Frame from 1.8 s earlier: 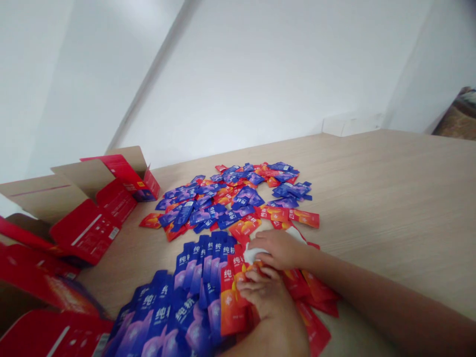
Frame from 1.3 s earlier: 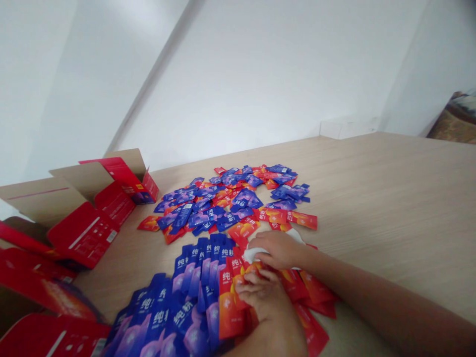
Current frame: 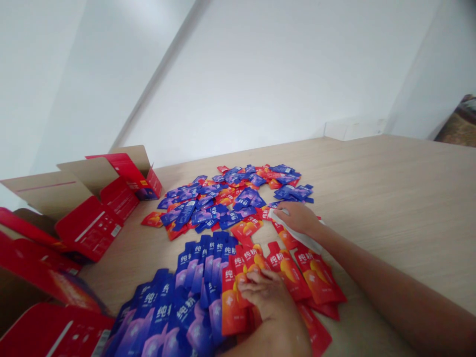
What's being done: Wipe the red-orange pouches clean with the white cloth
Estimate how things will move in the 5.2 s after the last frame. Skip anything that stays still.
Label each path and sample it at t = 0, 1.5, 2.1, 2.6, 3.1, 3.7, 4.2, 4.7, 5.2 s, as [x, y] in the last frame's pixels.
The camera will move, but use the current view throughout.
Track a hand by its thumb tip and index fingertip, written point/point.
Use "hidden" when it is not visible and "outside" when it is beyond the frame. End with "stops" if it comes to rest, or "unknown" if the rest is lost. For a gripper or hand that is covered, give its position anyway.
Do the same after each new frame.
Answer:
white cloth: [295, 228] [326, 216] [321, 221] [295, 238] [299, 236] [296, 262] [297, 259] [294, 254] [298, 255]
right hand: [276, 210]/[277, 212] [286, 223]/[291, 215] [299, 210]/[296, 205] [277, 256]/[269, 249] [279, 242]/[270, 233] [266, 245]/[267, 232] [272, 257]/[258, 234] [272, 251]/[264, 239] [274, 252]/[265, 239]

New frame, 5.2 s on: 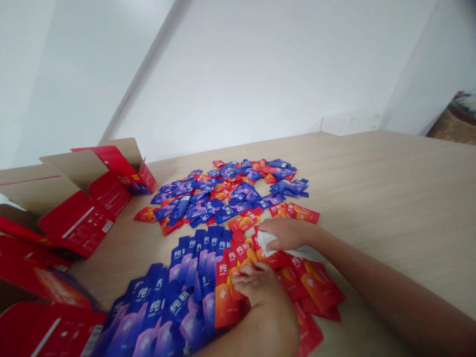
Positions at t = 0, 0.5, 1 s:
white cloth: [292, 248] [293, 252] [286, 237]
right hand: [268, 246]/[259, 233] [272, 249]/[263, 236] [264, 236]/[260, 226]

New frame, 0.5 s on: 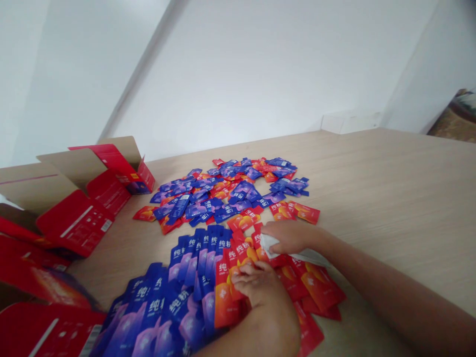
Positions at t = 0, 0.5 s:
white cloth: [293, 251] [286, 236]
right hand: [272, 248]/[263, 236] [264, 235]/[260, 225]

